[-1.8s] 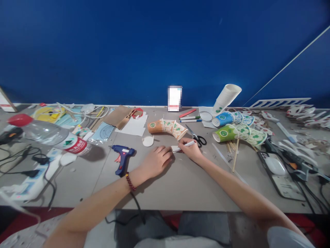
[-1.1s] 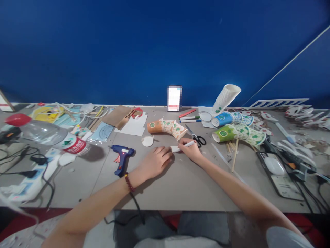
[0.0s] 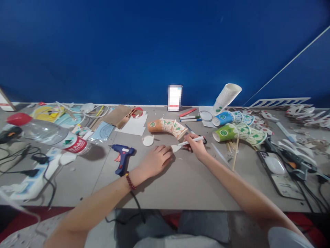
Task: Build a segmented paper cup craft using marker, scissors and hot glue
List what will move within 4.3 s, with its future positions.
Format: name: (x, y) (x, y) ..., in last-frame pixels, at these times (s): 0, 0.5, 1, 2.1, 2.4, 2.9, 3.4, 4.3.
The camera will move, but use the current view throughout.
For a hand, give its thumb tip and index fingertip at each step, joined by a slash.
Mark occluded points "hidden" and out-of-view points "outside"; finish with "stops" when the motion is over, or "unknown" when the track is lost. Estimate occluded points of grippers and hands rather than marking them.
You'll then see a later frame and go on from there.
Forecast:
white marker pen: (191, 141) (187, 143) (184, 144) (186, 143) (186, 144) (187, 144) (189, 144) (192, 143)
right hand: (183, 138)/(186, 143) (177, 139)/(181, 145) (176, 140)/(181, 146) (179, 140)/(182, 146) (179, 141)/(182, 146) (180, 140)/(183, 146) (182, 140)/(186, 146) (187, 140)/(191, 145)

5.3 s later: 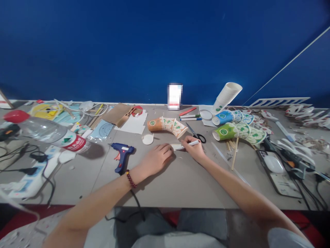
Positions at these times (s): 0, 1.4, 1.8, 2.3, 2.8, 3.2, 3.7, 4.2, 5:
right hand: (181, 141)/(187, 147) (186, 141)/(190, 145) (188, 140)/(192, 144) (189, 138)/(192, 143) (188, 139)/(192, 143) (189, 139)/(193, 143) (186, 137)/(190, 143) (179, 140)/(183, 146) (179, 140)/(181, 145)

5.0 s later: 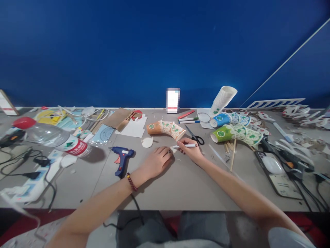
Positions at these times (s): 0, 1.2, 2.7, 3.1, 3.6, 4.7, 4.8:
right hand: (178, 142)/(179, 147) (178, 143)/(181, 148) (180, 143)/(182, 149) (180, 146)/(183, 151) (181, 141)/(184, 147) (183, 140)/(186, 145) (183, 139)/(186, 144)

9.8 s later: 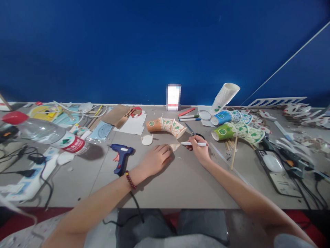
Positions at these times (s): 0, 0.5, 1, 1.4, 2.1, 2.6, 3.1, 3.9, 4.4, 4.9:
white marker pen: (194, 144) (193, 144) (193, 144) (194, 144) (189, 148) (188, 148) (187, 148) (188, 148) (190, 146) (192, 145)
right hand: (189, 138)/(190, 143) (187, 140)/(189, 143) (188, 140)/(190, 144) (189, 139)/(191, 143) (181, 145)/(184, 150) (181, 145)/(184, 150) (181, 146)/(183, 151) (182, 144)/(185, 149) (184, 140)/(188, 146) (187, 138)/(189, 145)

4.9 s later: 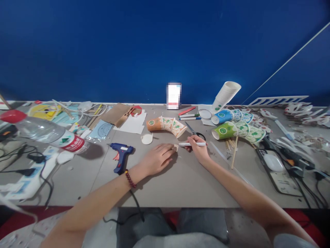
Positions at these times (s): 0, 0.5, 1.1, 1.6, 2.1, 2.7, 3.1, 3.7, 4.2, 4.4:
right hand: (187, 137)/(189, 144) (184, 140)/(187, 147) (183, 141)/(186, 147) (183, 142)/(186, 148) (183, 143)/(187, 148) (183, 143)/(187, 149) (183, 143)/(187, 149) (184, 139)/(189, 146) stops

